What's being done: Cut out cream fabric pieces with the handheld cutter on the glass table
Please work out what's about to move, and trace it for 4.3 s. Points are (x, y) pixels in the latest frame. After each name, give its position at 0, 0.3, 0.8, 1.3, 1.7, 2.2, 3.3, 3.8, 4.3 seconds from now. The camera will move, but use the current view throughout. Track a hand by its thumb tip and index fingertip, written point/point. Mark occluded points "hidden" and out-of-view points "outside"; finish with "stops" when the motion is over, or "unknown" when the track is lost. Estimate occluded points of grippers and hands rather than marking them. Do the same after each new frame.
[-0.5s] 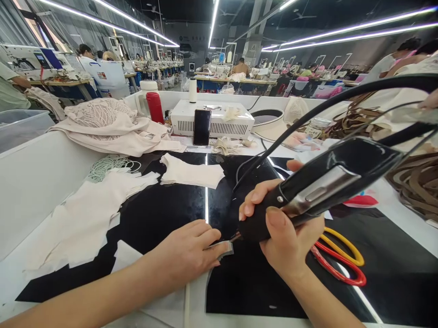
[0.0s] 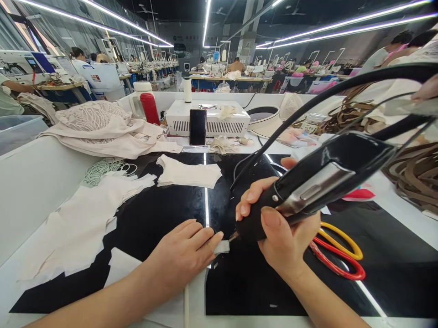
black handheld electric cutter: (311, 184) (312, 182) (312, 182) (313, 182) (313, 182) (315, 185) (332, 199) (294, 193) (287, 200)
cream fabric piece with seam: (168, 282) (167, 282) (167, 282) (166, 281) (165, 281) (166, 281) (176, 279) stops
left hand: (215, 248)/(222, 237) (207, 247)/(224, 246) (208, 246)/(224, 247) (207, 250)/(227, 251) (207, 253)/(227, 251) (207, 253)/(227, 250) (204, 255)/(212, 258) stops
right hand: (260, 206)/(280, 182) (258, 205)/(283, 191) (260, 205)/(286, 187) (263, 202)/(281, 191) (261, 203)/(283, 188) (255, 203)/(279, 189) (273, 220)/(297, 172) (257, 206)/(280, 169) (253, 204)/(277, 169)

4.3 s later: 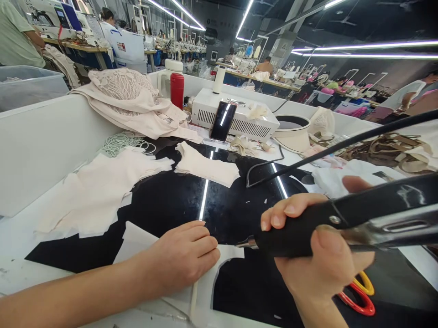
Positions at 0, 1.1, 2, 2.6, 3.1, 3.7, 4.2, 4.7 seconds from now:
black handheld electric cutter: (359, 222) (365, 241) (388, 276) (397, 316) (383, 317) (355, 259) (335, 241) (325, 237)
cream fabric piece with seam: (181, 264) (180, 264) (182, 261) (186, 251) (189, 249) stops
left hand: (211, 248)/(217, 255) (212, 247)/(216, 254) (189, 257)/(206, 267) (189, 254)/(208, 262) outside/(227, 272) outside/(228, 271) outside/(227, 274) outside/(219, 274)
right hand: (312, 217)/(343, 185) (328, 240)/(356, 202) (337, 264)/(389, 218) (344, 304)/(399, 246) (342, 320)/(400, 249) (305, 247)/(352, 210) (282, 226)/(326, 198) unknown

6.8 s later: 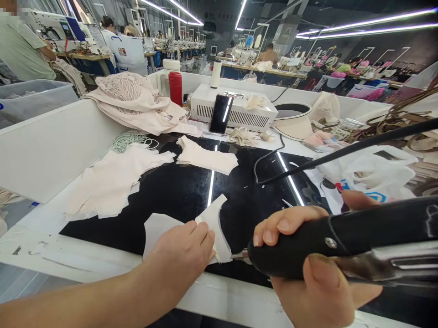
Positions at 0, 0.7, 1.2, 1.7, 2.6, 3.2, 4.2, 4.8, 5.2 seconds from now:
black handheld electric cutter: (356, 246) (345, 245) (331, 240) (321, 219) (307, 217) (326, 236) (358, 237) (358, 239) (348, 237)
cream fabric piece with seam: (192, 235) (191, 235) (192, 234) (192, 233) (194, 248) (193, 256) stops
left hand: (204, 242)/(200, 253) (220, 261)/(230, 257) (217, 255)/(226, 255) (219, 260)/(227, 254) (228, 304)/(232, 265) (203, 224)/(216, 232) (201, 261)/(217, 240) (198, 287)/(221, 253) (202, 291)/(221, 255)
right hand: (312, 241)/(350, 196) (314, 248)/(342, 198) (318, 245)/(350, 199) (298, 218)/(279, 216) (287, 210)/(300, 187) (301, 237)/(338, 190) (295, 241)/(334, 191) (292, 238)/(336, 192) (289, 238)/(335, 194)

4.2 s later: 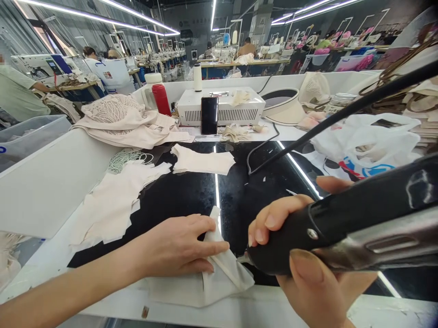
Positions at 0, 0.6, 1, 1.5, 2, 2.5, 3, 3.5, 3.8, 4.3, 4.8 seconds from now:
black handheld electric cutter: (352, 230) (355, 231) (345, 230) (332, 229) (307, 214) (293, 197) (283, 183) (271, 176) (273, 172) (278, 178) (345, 153)
cream fabric piece with seam: (204, 268) (205, 267) (205, 266) (205, 266) (208, 269) (211, 270) (212, 271) (212, 271) (212, 270) (211, 270) (210, 264)
left hand: (213, 271)/(226, 246) (214, 299)/(232, 258) (219, 304)/(233, 261) (219, 306)/(233, 260) (224, 307)/(234, 259) (228, 304)/(236, 259) (230, 306)/(237, 260) (229, 306)/(237, 260) (229, 304)/(236, 258) (226, 306)/(237, 258) (228, 254)/(226, 250)
right hand: (288, 243)/(323, 181) (286, 240)/(326, 181) (284, 240)/(326, 183) (284, 234)/(317, 183) (264, 210)/(294, 173) (253, 197)/(288, 162) (244, 189)/(278, 153) (232, 181)/(267, 148) (234, 178)/(268, 147) (237, 188)/(266, 158) (283, 182)/(300, 164)

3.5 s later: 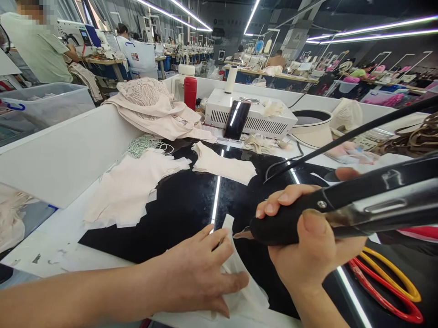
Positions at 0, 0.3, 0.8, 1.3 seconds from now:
black handheld electric cutter: (350, 206) (349, 201) (362, 211) outside
left hand: (232, 320)/(248, 274) (232, 317)/(247, 273) (229, 319)/(248, 273) (241, 266)/(238, 262)
right hand: (299, 201)/(337, 172) (295, 197)/(338, 171) (302, 209)/(336, 182) (359, 216)/(368, 198)

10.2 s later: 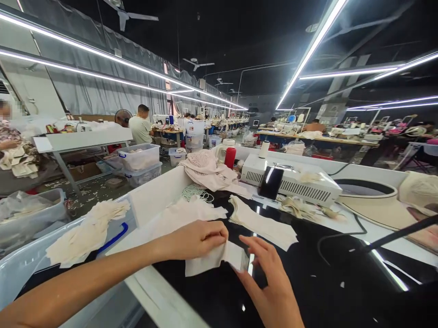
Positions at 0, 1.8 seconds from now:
cream fabric piece with seam: (216, 255) (271, 326)
left hand: (225, 241)/(224, 247) (274, 302)/(272, 306)

